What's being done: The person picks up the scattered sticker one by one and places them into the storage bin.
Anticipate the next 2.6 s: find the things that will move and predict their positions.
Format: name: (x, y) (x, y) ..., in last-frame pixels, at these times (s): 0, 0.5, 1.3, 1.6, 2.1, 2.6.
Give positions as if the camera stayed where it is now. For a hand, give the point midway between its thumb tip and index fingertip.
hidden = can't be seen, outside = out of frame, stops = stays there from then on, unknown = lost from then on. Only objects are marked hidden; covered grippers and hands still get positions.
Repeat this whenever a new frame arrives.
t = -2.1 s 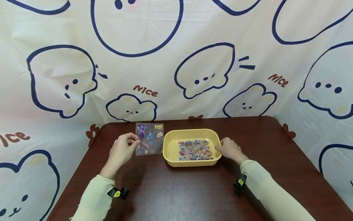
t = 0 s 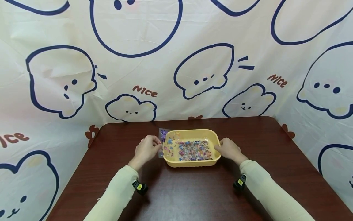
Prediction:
clear sticker sheet with purple and yellow cartoon figures: (170, 144) (175, 145) (177, 146) (178, 147) stops
left hand: (158, 145) (161, 146) (163, 147) stops

